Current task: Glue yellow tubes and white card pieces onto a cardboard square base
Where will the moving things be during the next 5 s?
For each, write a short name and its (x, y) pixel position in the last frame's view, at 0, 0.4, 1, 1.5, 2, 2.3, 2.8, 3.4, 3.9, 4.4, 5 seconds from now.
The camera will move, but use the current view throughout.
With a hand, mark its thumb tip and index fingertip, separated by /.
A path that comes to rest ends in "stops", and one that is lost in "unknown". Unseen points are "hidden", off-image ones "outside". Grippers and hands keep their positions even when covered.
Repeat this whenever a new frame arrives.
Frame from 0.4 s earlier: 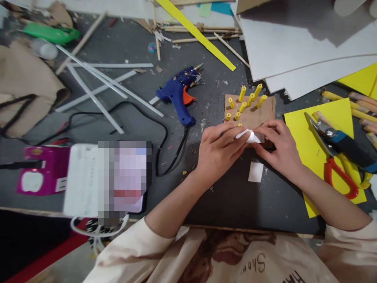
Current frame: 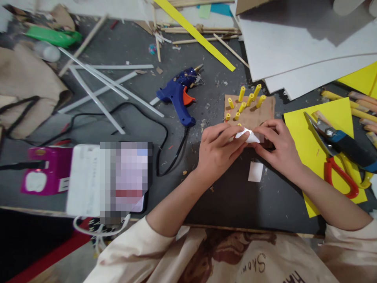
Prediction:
left hand: (243, 140)/(248, 136) (241, 139)/(247, 137) (232, 136)/(234, 140) (237, 139)/(233, 144) (241, 142)/(246, 139) (241, 141)/(246, 139) (240, 142)/(246, 140) (238, 145)/(244, 141) (225, 140)/(217, 156) (224, 138)/(222, 147) (244, 145)/(244, 120)
right hand: (254, 142)/(251, 133) (253, 141)/(250, 134) (254, 142)/(250, 134) (253, 142)/(250, 134) (253, 142)/(249, 133) (253, 142)/(250, 133) (253, 142)/(249, 134) (252, 143)/(249, 133) (253, 143)/(251, 131) (267, 134)/(262, 137) (264, 136)/(259, 142)

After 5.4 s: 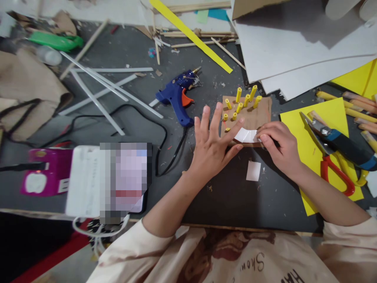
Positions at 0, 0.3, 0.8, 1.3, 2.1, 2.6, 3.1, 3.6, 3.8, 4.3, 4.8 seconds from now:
left hand: (241, 145)/(243, 120) (247, 153)/(248, 124) (251, 155)/(252, 126) (249, 154)/(252, 125) (250, 155)/(251, 125) (248, 153)/(251, 126) (247, 152)/(250, 126) (246, 152)/(249, 126) (246, 152)/(250, 126) (248, 153)/(249, 125) (255, 179)/(260, 176)
right hand: (261, 136)/(257, 141) (250, 143)/(250, 131) (250, 141)/(246, 131) (258, 134)/(255, 131) (258, 135)/(260, 137) (249, 136)/(255, 134) (249, 136)/(256, 134) (248, 136)/(256, 134) (249, 136)/(255, 134) (250, 136)/(254, 132) (265, 128)/(256, 127)

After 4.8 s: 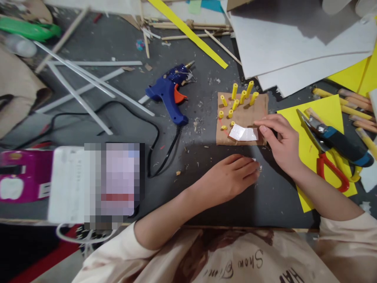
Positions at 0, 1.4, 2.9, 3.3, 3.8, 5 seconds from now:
blue and black utility knife: (339, 142) (339, 142) (339, 142) (339, 142) (337, 139) (270, 168)
white card rectangle: (257, 167) (230, 127) (230, 126) (233, 137) (236, 164) (248, 156)
left hand: (252, 178)/(257, 174) (230, 137)/(229, 127) (232, 139)/(222, 123) (232, 147)/(228, 131) (234, 170)/(237, 159) (242, 182)/(248, 171)
right hand: (262, 125)/(253, 125) (282, 144)/(274, 142) (283, 143)/(275, 141) (292, 147)/(285, 144) (328, 142)/(344, 122) (274, 174)/(271, 166)

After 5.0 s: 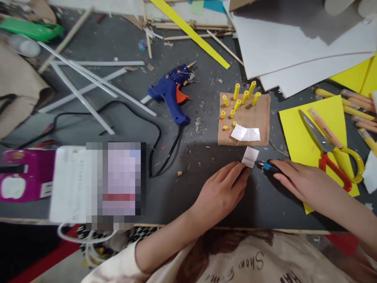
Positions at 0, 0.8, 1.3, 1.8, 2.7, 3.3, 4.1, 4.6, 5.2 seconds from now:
blue and black utility knife: (272, 168) (273, 167) (270, 164) (270, 166) (268, 166) (275, 170) (327, 134) (336, 146) (336, 146)
left hand: (244, 182)/(250, 171) (240, 185)/(251, 170) (239, 187)/(251, 169) (240, 187)/(251, 170) (246, 186)/(251, 167) (246, 186)/(251, 168) (250, 186)/(255, 168) (251, 181)/(257, 172) (254, 182)/(258, 172)
right hand: (275, 175)/(272, 166) (276, 172)/(277, 168) (274, 168)/(282, 170) (275, 171)/(282, 174) (292, 173)/(286, 179) (288, 177)/(292, 182) (333, 142)/(334, 125) (261, 159)/(260, 151) (268, 151)/(264, 151)

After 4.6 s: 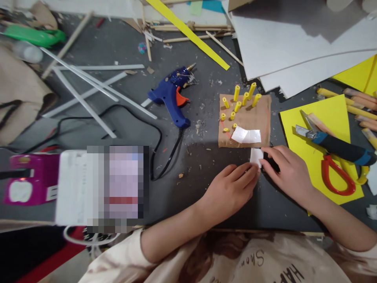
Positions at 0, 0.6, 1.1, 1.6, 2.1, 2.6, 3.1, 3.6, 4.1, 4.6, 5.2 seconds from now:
blue hot glue gun: (169, 90) (169, 90) (169, 90) (169, 90) (169, 90) (169, 90) (169, 90) (169, 90) (171, 89) (157, 68) (190, 119)
white card rectangle: (256, 157) (253, 159) (251, 160) (247, 158) (263, 142) (261, 146) (263, 145) (270, 140) (274, 133) (274, 130) (272, 125)
left hand: (252, 183)/(259, 173) (255, 184)/(259, 174) (254, 181)/(255, 179) (254, 183)/(257, 178) (271, 154)/(278, 132) (272, 161)/(263, 141) (262, 149)/(267, 143) (236, 141)/(233, 116) (185, 112)/(160, 101) (178, 96)/(156, 93) (209, 141)/(208, 135)
right hand: (263, 160)/(261, 152) (269, 153)/(265, 152) (257, 165)/(251, 160) (255, 158)/(251, 157) (265, 145)/(257, 145) (258, 159)/(263, 145) (269, 148)/(265, 139) (274, 144)/(267, 132) (276, 142)/(274, 125) (276, 139)/(274, 122) (272, 134)/(275, 119)

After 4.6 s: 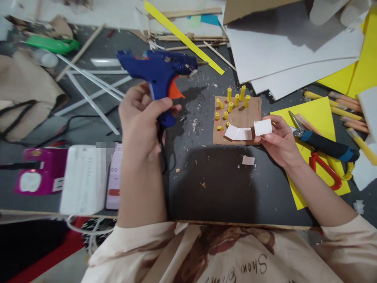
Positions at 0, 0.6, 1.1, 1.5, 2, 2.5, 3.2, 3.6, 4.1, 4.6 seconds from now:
blue hot glue gun: (158, 72) (185, 116) (200, 130) (202, 132) (200, 131) (198, 129) (202, 133) (209, 137) (208, 136) (206, 134)
white card rectangle: (263, 127) (261, 123) (259, 125) (259, 125) (257, 127) (256, 129) (253, 131) (253, 131) (252, 132) (250, 134)
left hand: (176, 97)/(156, 95) (202, 137)/(202, 131) (214, 144)/(212, 147) (213, 146)/(211, 149) (212, 143)/(209, 147) (212, 142)/(206, 146) (217, 146)/(214, 150) (219, 149)/(213, 155) (217, 148)/(211, 153) (215, 145)/(209, 151)
right hand: (263, 136)/(263, 120) (260, 131)/(264, 118) (258, 134)/(261, 118) (257, 134)/(262, 119) (256, 136)/(259, 120) (255, 137)/(257, 122) (253, 137)/(255, 125) (252, 138)/(252, 126) (251, 139)/(251, 127) (251, 140)/(250, 128)

